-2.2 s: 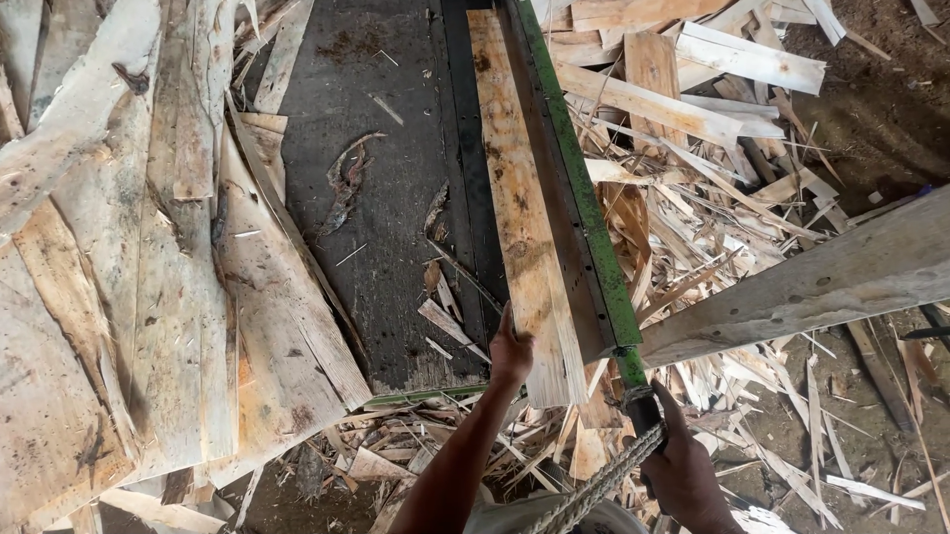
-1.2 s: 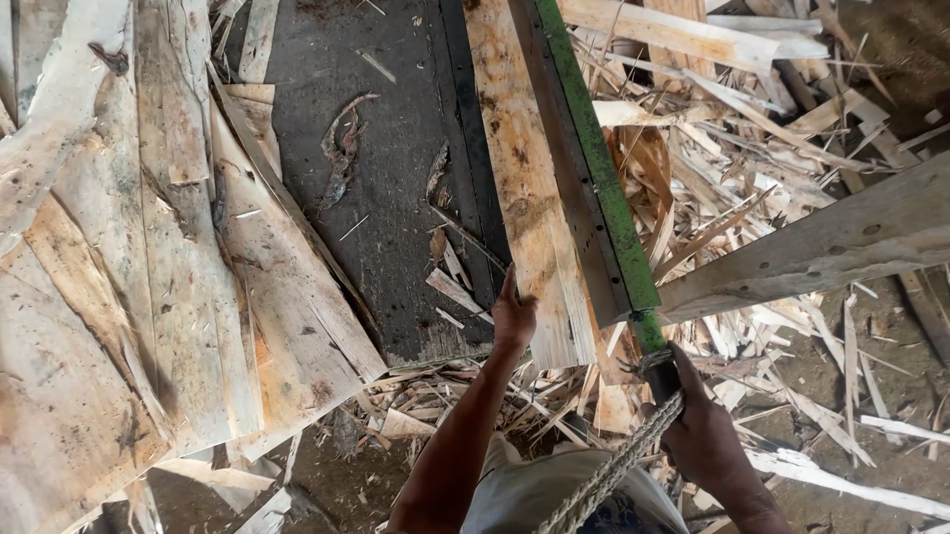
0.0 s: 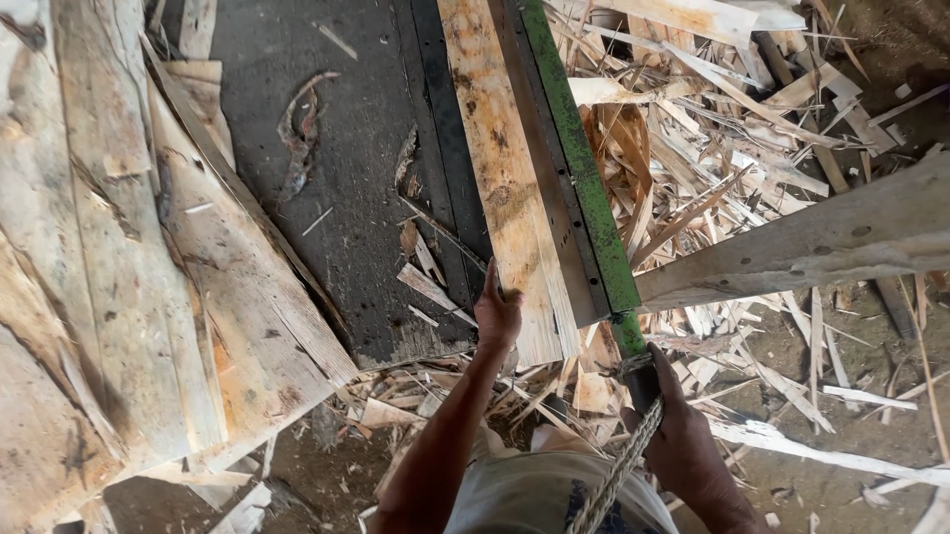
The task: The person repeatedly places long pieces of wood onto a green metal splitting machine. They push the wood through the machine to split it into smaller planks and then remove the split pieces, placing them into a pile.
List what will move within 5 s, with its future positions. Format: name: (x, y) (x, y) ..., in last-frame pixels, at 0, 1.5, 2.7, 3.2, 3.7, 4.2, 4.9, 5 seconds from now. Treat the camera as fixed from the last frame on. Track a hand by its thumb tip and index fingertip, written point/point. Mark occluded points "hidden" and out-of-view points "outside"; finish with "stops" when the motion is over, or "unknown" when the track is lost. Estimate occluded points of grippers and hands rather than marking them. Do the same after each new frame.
long wood veneer strip: (502, 163) (518, 152) (443, 209) (370, 361) (71, 489) (468, 164) (503, 213) (506, 221)
green cutter blade lever: (582, 166) (586, 126) (654, 134) (654, 134) (654, 134) (654, 134) (608, 102) (607, 99)
left hand: (517, 292)/(487, 257) (533, 309)/(511, 279) (457, 367)/(435, 331) outside/(256, 504) unknown
right hand: (624, 410)/(659, 342) (655, 404)/(677, 352) (591, 421)/(591, 388) (452, 293)/(485, 233) (199, 394)/(225, 377) (488, 194)/(545, 143) (707, 429)/(688, 377) (690, 440)/(687, 372)

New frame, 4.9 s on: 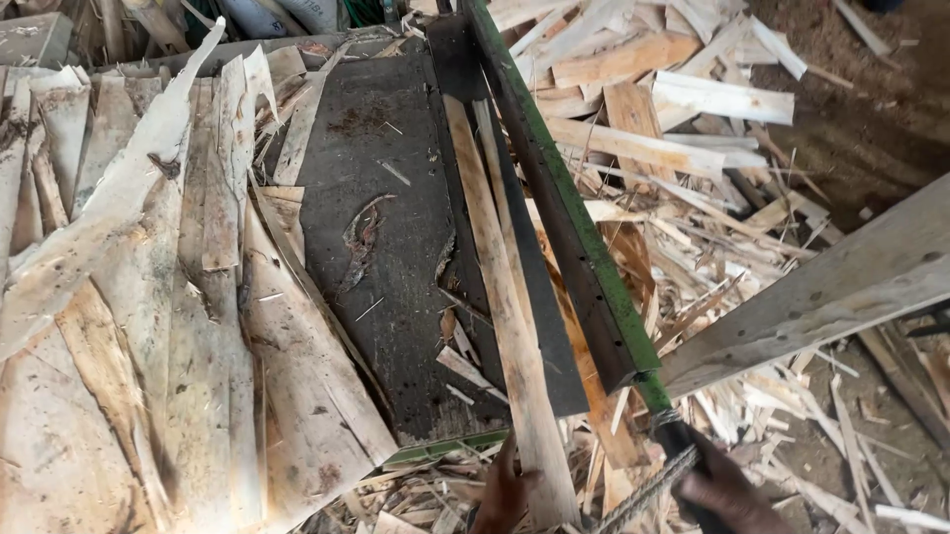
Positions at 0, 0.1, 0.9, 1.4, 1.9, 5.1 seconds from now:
long wood veneer strip: (508, 304) (510, 310) (531, 269) (524, 254) (518, 245) hidden
green cutter blade lever: (579, 223) (578, 221) (580, 227) (571, 233) (553, 241) (662, 294)
left hand: (533, 479)/(512, 433) (538, 478)/(514, 430) (563, 421)/(527, 373) (553, 401)/(520, 356) (543, 402)/(521, 359) unknown
right hand: (686, 480)/(671, 440) (673, 491)/(669, 435) (680, 490)/(678, 434) (668, 498)/(674, 441) (624, 494)/(630, 465) (525, 336)/(560, 291)

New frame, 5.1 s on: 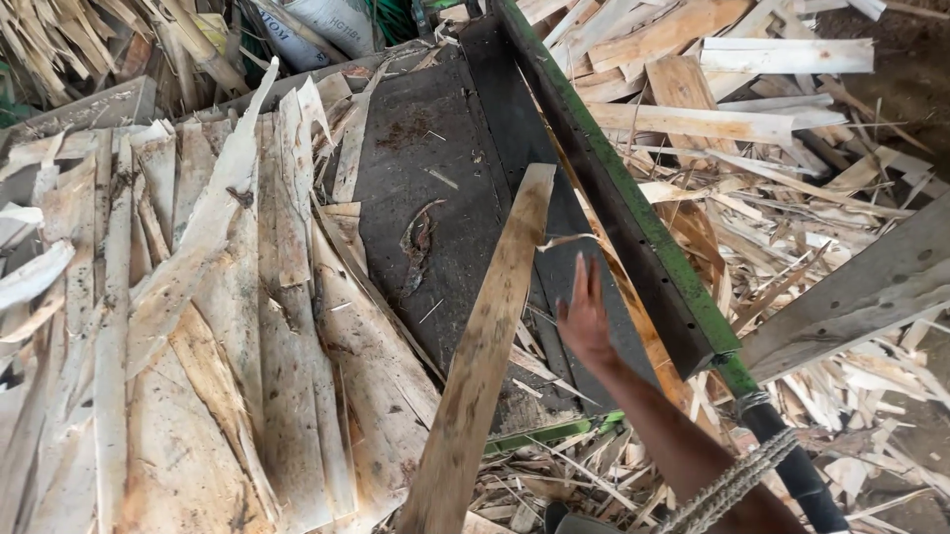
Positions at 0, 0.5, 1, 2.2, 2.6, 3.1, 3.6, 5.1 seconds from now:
long wood veneer strip: hidden (514, 356) (513, 328) (453, 300) (392, 310) (359, 320) (413, 294) (565, 260)
thin veneer offcut: hidden (592, 250) (572, 270) (548, 377) (565, 435) (612, 437) (786, 463) hidden
right hand: (557, 302)/(586, 255) (531, 309)/(531, 309) (513, 313)/(512, 312) (541, 411)/(538, 380) (562, 420)/(554, 405) (619, 456)/(614, 454) (697, 512)/(704, 485) (728, 439)/(729, 404)

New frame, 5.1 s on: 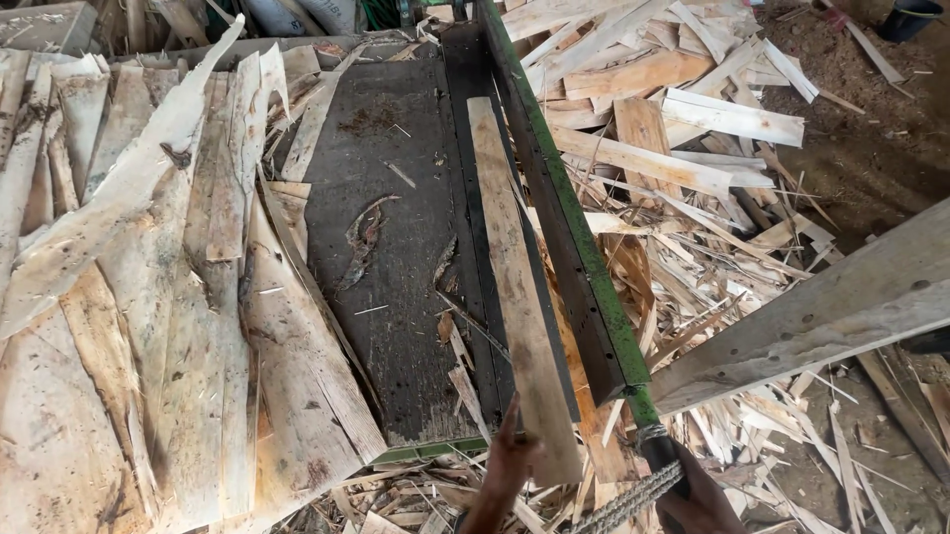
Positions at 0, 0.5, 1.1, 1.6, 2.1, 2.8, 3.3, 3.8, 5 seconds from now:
long wood veneer strip: (518, 289) (413, 307) (267, 332) (502, 301) (506, 283) (519, 235) (519, 229) (520, 228) (512, 244)
green cutter blade lever: (579, 230) (593, 216) (593, 216) (593, 216) (593, 216) (567, 219) (567, 216) (566, 221) (555, 232)
right hand: (658, 481)/(661, 444) (528, 403)/(556, 354) (429, 297)/(443, 301) (496, 303)/(515, 300) (688, 428)/(665, 428) (645, 470)/(656, 423) (633, 468)/(654, 419) (630, 466)/(654, 420) (625, 447)/(638, 426)

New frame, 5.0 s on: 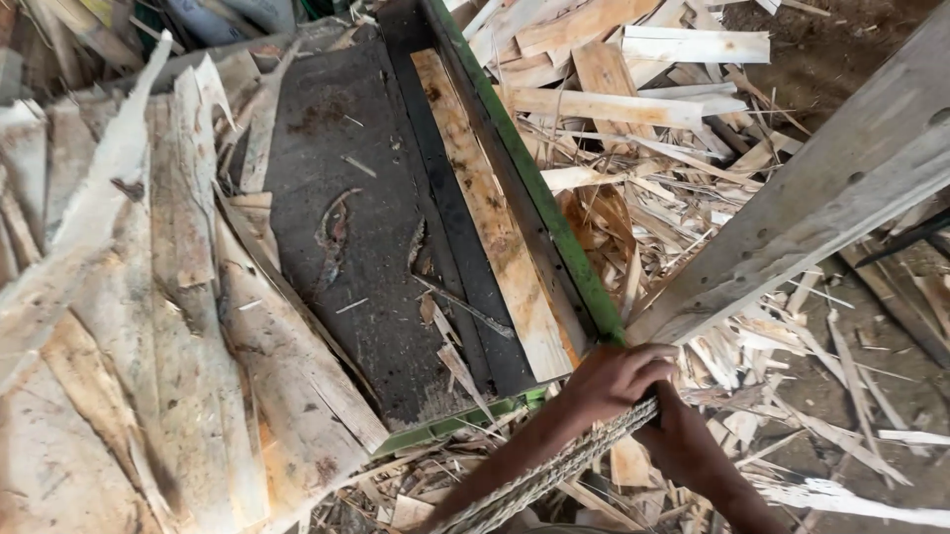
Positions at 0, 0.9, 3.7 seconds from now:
long wood veneer strip: (490, 215) (490, 215) outside
green cutter blade lever: (542, 200) (556, 214) hidden
left hand: (658, 366)/(671, 351) (554, 363)/(510, 346) outside
right hand: (632, 421)/(644, 397) (629, 453)/(639, 432) outside/(519, 525)

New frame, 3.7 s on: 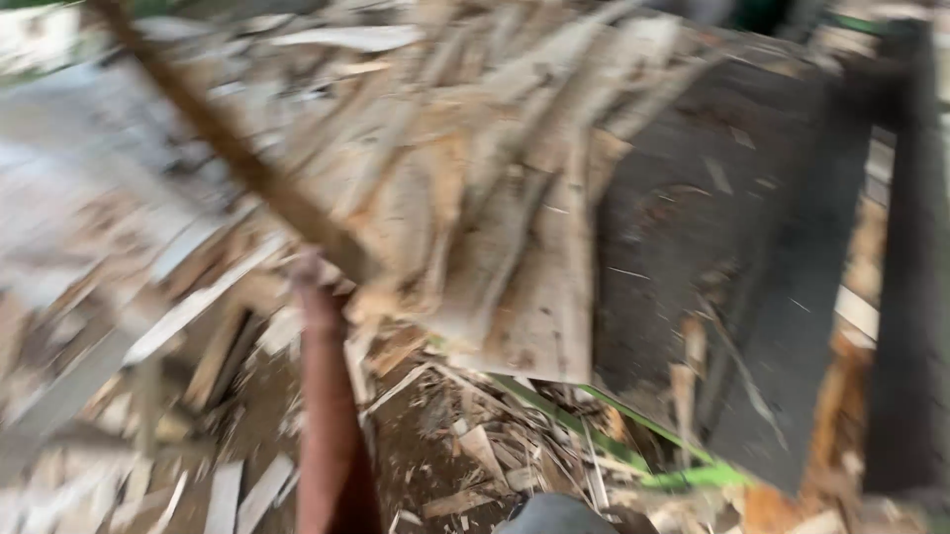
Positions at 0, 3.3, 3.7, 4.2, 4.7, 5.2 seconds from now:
short pale veneer scrap: (871, 307) (871, 307) (871, 307) (871, 307) (871, 307) (938, 260)
left hand: (307, 291)/(321, 274) (739, 317)/(733, 313) (824, 298)/(790, 283) (847, 297)/(809, 274) (844, 293)/(822, 276) (858, 288)/(830, 268)
right hand: (596, 518)/(596, 506) (842, 252)/(861, 229) (844, 251)/(869, 227) (856, 281)/(851, 281) (820, 268)/(807, 263) (925, 233)/(929, 239)

